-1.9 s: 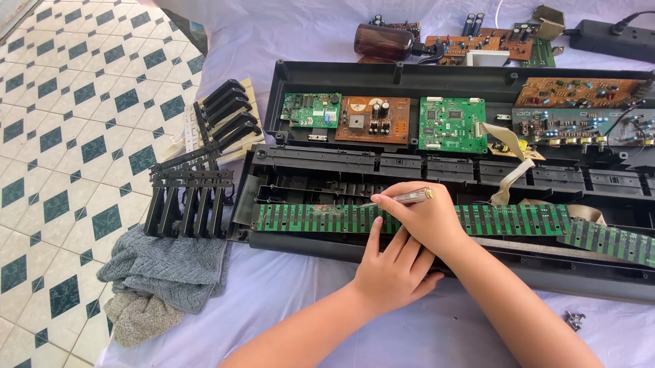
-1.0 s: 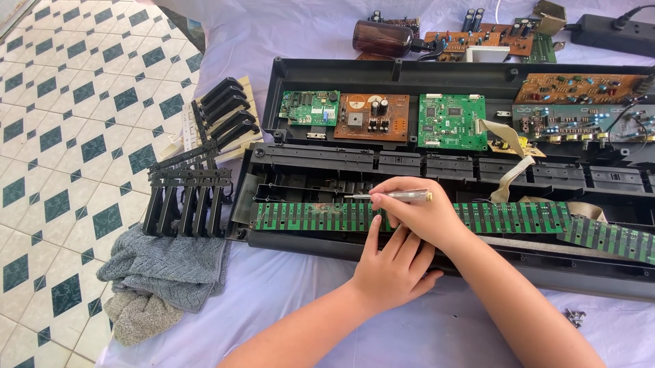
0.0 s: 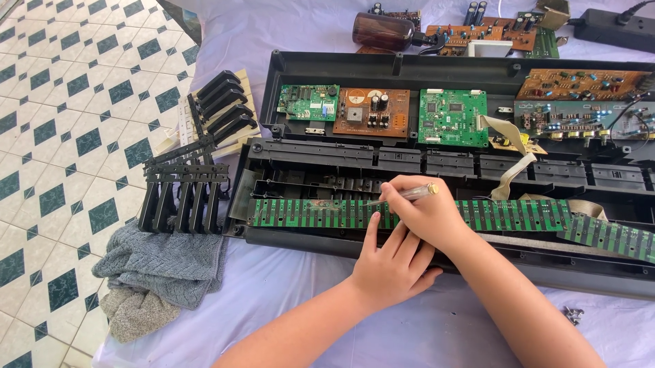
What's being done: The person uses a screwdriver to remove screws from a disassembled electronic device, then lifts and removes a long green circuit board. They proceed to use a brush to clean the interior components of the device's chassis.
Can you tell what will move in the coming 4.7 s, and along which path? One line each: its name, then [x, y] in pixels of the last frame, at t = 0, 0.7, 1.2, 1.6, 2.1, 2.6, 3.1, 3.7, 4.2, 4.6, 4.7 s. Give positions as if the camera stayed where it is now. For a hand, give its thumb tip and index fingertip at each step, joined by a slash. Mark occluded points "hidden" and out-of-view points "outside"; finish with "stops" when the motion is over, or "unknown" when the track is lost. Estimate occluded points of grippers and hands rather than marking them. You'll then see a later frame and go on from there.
clear-handled screwdriver with gold cap: [407, 194] [413, 197] [424, 192] [435, 191] [454, 183] [475, 178] [419, 202] [436, 197] [439, 197] [455, 193] [465, 191]
right hand: [385, 186]/[383, 204] [390, 191]/[392, 206] [400, 190]/[400, 203] [410, 189]/[410, 204] [428, 181]/[427, 200] [448, 178]/[446, 198] [395, 209]/[390, 208] [412, 198]/[408, 208] [413, 203]/[408, 205] [430, 198]/[429, 210] [438, 195]/[436, 208]

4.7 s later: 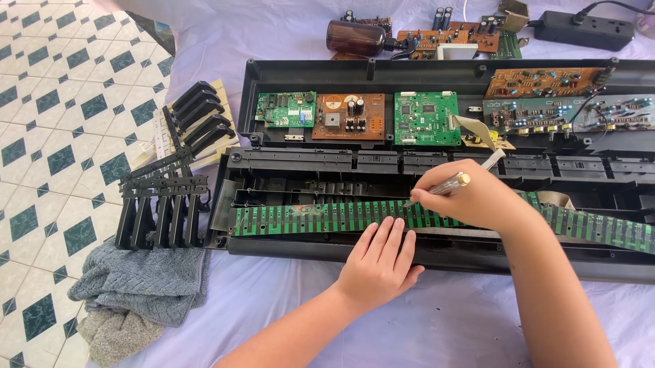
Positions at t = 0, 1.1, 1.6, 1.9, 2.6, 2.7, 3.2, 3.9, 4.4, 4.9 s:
clear-handled screwdriver with gold cap: [440, 188] [443, 185] [412, 198] [434, 186] [429, 190] [437, 186] [421, 192] [413, 199] [441, 186] [454, 183]
right hand: [415, 194]/[415, 207] [419, 188]/[414, 197] [392, 197]/[391, 209] [413, 186]/[421, 206] [408, 190]/[415, 209] [416, 187]/[424, 206] [399, 193]/[402, 209] [390, 203]/[391, 211] [417, 190]/[415, 203] [427, 191]/[426, 205]

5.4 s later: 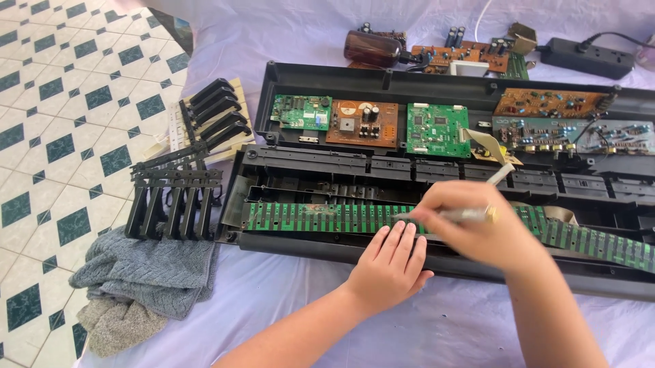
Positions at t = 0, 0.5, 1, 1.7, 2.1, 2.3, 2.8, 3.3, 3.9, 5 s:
clear-handled screwdriver with gold cap: [452, 215] [331, 188] [433, 191] outside [556, 342] [561, 333] [569, 324] [558, 323] [557, 319] [577, 333]
left hand: [432, 272]/[421, 239] [420, 266]/[416, 243] [430, 275]/[426, 240] stops
right hand: [417, 212]/[424, 222] [304, 195]/[310, 205] [390, 188]/[394, 195] outside [557, 345]/[545, 335] [549, 333]/[548, 324] [556, 329]/[560, 319] [545, 324]/[542, 310] [540, 315]/[544, 321] [557, 336]/[556, 325]

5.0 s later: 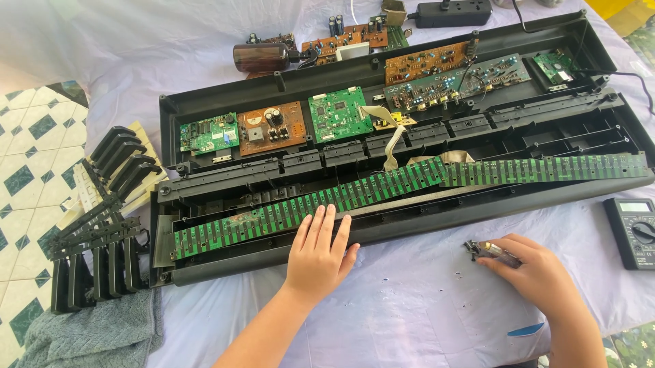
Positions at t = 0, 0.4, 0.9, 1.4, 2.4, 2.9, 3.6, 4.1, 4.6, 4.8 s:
clear-handled screwdriver with gold cap: [498, 252] [490, 251] [497, 243] [244, 219] [214, 217] [216, 217] [216, 215] [220, 214] [225, 209] [227, 208]
left hand: [356, 243]/[349, 218] [356, 243]/[349, 218] [356, 242]/[348, 217] [355, 245]/[347, 216] [357, 242]/[344, 213] [360, 244]/[346, 212] [362, 249]/[348, 212] stops
right hand: [484, 261]/[483, 251] [474, 260]/[473, 246] [470, 242]/[479, 218] [223, 225]/[215, 226] [193, 227]/[193, 230] [196, 227]/[196, 229] [196, 225]/[195, 226] [202, 223]/[200, 226] [205, 218]/[212, 227] [208, 216]/[215, 225]

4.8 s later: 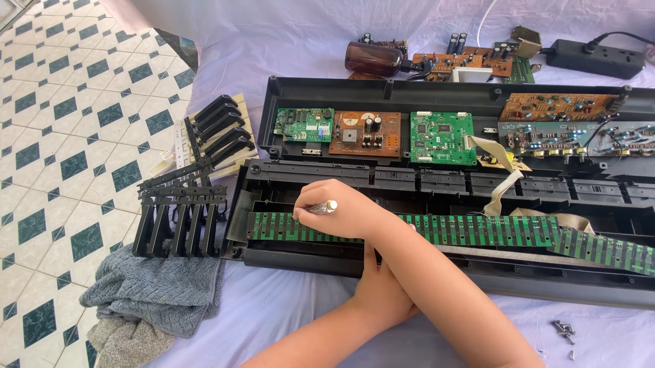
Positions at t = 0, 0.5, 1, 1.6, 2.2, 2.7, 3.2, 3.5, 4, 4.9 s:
clear-handled screwdriver with gold cap: [317, 209] [324, 203] [332, 199] [334, 199] [304, 215] [322, 206] [303, 218] [305, 217] [321, 207] [289, 218]
right hand: [299, 212]/[301, 222] [308, 208]/[312, 221] [320, 207]/[325, 221] [313, 204]/[323, 217] [286, 219]/[295, 226] [300, 206]/[327, 214] [283, 228]/[286, 229] [285, 225]/[293, 227] [297, 209]/[318, 217] [276, 227]/[272, 222]

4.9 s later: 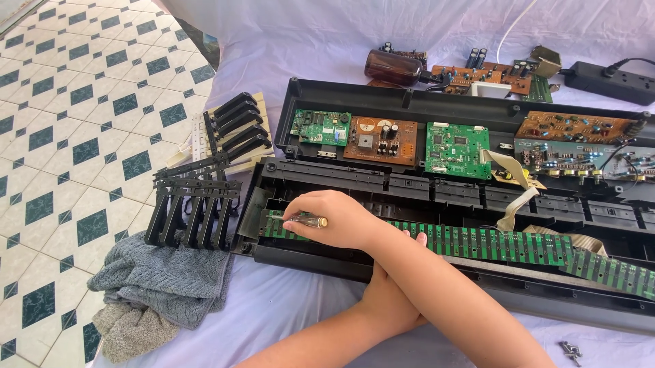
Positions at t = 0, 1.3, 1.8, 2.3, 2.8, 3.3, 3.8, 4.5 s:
clear-handled screwdriver with gold cap: [302, 219] [307, 226] [315, 216] [336, 205] [435, 208] [584, 263] [576, 275] outside
right hand: [289, 227]/[285, 221] [293, 235]/[290, 228] [301, 220]/[297, 217] [316, 201]/[321, 213] [428, 190]/[415, 210] [576, 243]/[551, 258] [564, 255]/[547, 264] outside

